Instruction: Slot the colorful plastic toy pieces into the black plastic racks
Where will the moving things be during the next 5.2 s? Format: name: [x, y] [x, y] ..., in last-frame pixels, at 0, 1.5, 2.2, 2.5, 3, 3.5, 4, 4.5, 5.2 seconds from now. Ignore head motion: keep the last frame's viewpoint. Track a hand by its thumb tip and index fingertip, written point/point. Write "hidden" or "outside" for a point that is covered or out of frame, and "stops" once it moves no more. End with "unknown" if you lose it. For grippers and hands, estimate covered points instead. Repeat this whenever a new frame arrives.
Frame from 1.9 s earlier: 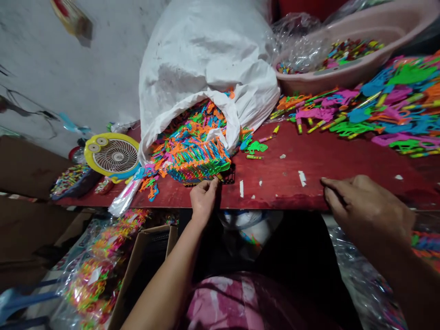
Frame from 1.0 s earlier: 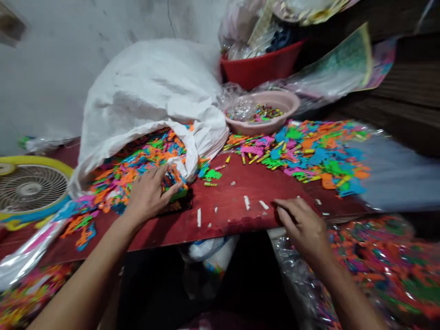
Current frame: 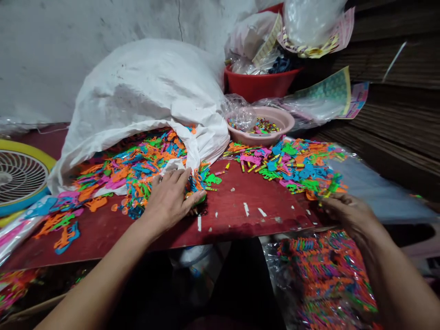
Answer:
green and blue toy gun: [331, 188] [228, 195] [206, 192] [207, 188] [205, 185] [203, 182] [203, 180] [203, 179] hidden
left hand: [203, 191]/[193, 170] [202, 195]/[195, 168] [205, 196]/[203, 170] [208, 196]/[207, 191] [203, 191]/[205, 191] [201, 189]/[197, 193] [203, 192]/[198, 177] [190, 203]/[191, 173] [197, 215]/[190, 176]
right hand: [317, 198]/[326, 202] [211, 206]/[216, 208] [202, 207]/[209, 214] [201, 207]/[203, 210] [203, 208]/[204, 209] [203, 207]/[203, 210] [228, 201]/[224, 196] [271, 178]/[272, 179] [261, 165]/[259, 168]

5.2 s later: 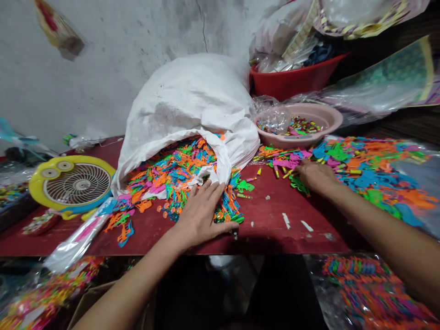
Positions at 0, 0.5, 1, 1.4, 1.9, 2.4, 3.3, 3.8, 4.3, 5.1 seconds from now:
black rack filled with colorful toy pieces: [205, 204] [209, 219] [208, 219] [206, 223] [204, 224] [203, 221] [202, 222] [202, 219] [200, 216] [196, 215]
blue and green toy gun: hidden [288, 188] [272, 186] [254, 217] [243, 221] [231, 228] [226, 235] [219, 242] [217, 237] [211, 234]
left hand: [238, 227]/[226, 186] [219, 256]/[225, 203] [216, 231]/[227, 213] [215, 233]/[227, 210] [213, 225]/[224, 209] [214, 225]/[224, 209] [221, 232]/[228, 211] [227, 231]/[226, 229] [222, 227]/[224, 213] [216, 234]/[221, 221]
right hand: [302, 172]/[298, 175] [289, 205]/[287, 204] [278, 201]/[276, 197] [247, 220]/[244, 223] [239, 230]/[233, 228] [229, 231]/[231, 234] [227, 235]/[223, 237] [225, 234]/[223, 233] [223, 231]/[222, 229] [216, 232]/[212, 226]

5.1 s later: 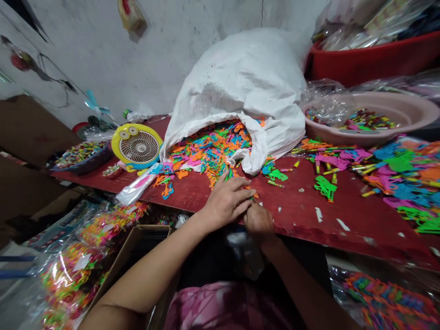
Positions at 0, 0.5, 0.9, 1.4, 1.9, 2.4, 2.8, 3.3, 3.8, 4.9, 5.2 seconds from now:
black rack filled with colorful toy pieces: [230, 186] [225, 186] [228, 183] [229, 182] [231, 179] [236, 176] [242, 171] [242, 170] [246, 172] [244, 184] [244, 184]
green toy gun: [325, 187] [325, 187] [325, 187] [325, 187] [325, 187] [325, 187] [325, 187] [325, 187] [311, 197] [284, 185] [282, 184]
left hand: [251, 202]/[256, 193] [213, 209]/[214, 205] [222, 210]/[223, 210] [223, 210]/[224, 210] [227, 207]/[227, 205] [239, 205]/[240, 202] [250, 203]/[251, 194] [256, 205]/[257, 196] [247, 181]/[242, 159] [267, 191]/[254, 182] [271, 189]/[257, 179]
right hand: [244, 206]/[240, 201] [246, 208]/[243, 207] [248, 206]/[246, 206] [248, 206]/[247, 204] [283, 206]/[277, 200] [390, 213]/[385, 210] [330, 194]/[338, 195] [342, 187]/[329, 182] [324, 188]/[312, 184] [273, 197]/[274, 197] [274, 196]/[274, 197]

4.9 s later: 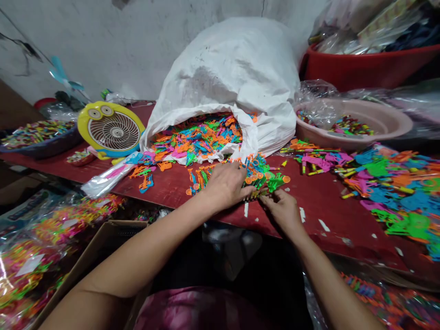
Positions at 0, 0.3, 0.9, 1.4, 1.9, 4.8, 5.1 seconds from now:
black rack filled with colorful toy pieces: [230, 181] [231, 180] [229, 183] [228, 184] [229, 186] [219, 171] [216, 172]
left hand: [255, 188]/[241, 179] [259, 187]/[245, 175] [270, 180]/[270, 178] [270, 178]/[269, 177] [212, 206]/[193, 188] [205, 210]/[207, 198] [191, 198]/[195, 188]
right hand: [260, 195]/[261, 196] [261, 195]/[261, 195] [262, 196]/[264, 200] [262, 199]/[261, 200] [262, 205]/[256, 202] unknown

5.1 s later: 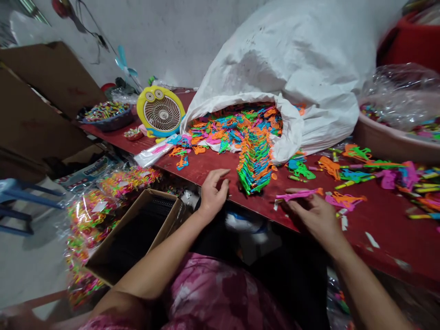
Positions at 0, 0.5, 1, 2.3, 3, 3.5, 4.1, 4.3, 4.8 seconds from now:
black rack filled with colorful toy pieces: [255, 160] [257, 164] [254, 161] [255, 157] [257, 160] [256, 158] [253, 152] [253, 148] [250, 151]
pink toy gun: [298, 195] [287, 190] [272, 200] [261, 182] [268, 184] [272, 187] [259, 179] [257, 178] [253, 180]
left hand: [228, 180]/[231, 172] [248, 175]/[254, 166] [243, 174]/[252, 169] [264, 185]/[260, 181] [269, 186]/[266, 183] [270, 185]/[269, 183] [265, 181]/[262, 179] [263, 180]/[261, 178] [258, 182]/[256, 180]
right hand: [288, 200]/[287, 194] [271, 194]/[271, 189] [266, 198]/[262, 192] [258, 192]/[260, 197] [263, 192]/[261, 193] [262, 188]/[263, 192] [262, 188]/[259, 188] [261, 187]/[259, 189] [257, 186]/[255, 189]

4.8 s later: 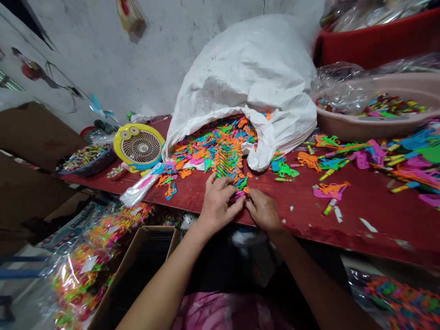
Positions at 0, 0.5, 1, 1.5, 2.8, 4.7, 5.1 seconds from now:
pink toy gun: [239, 194] [250, 190] [249, 193] [245, 193] [241, 192] [239, 196] [238, 198]
left hand: [243, 197]/[241, 195] [234, 197]/[237, 197] [233, 196]/[236, 196] [234, 197]/[237, 196] [238, 194]/[236, 196] [237, 191]/[231, 191] [236, 193]/[230, 195]

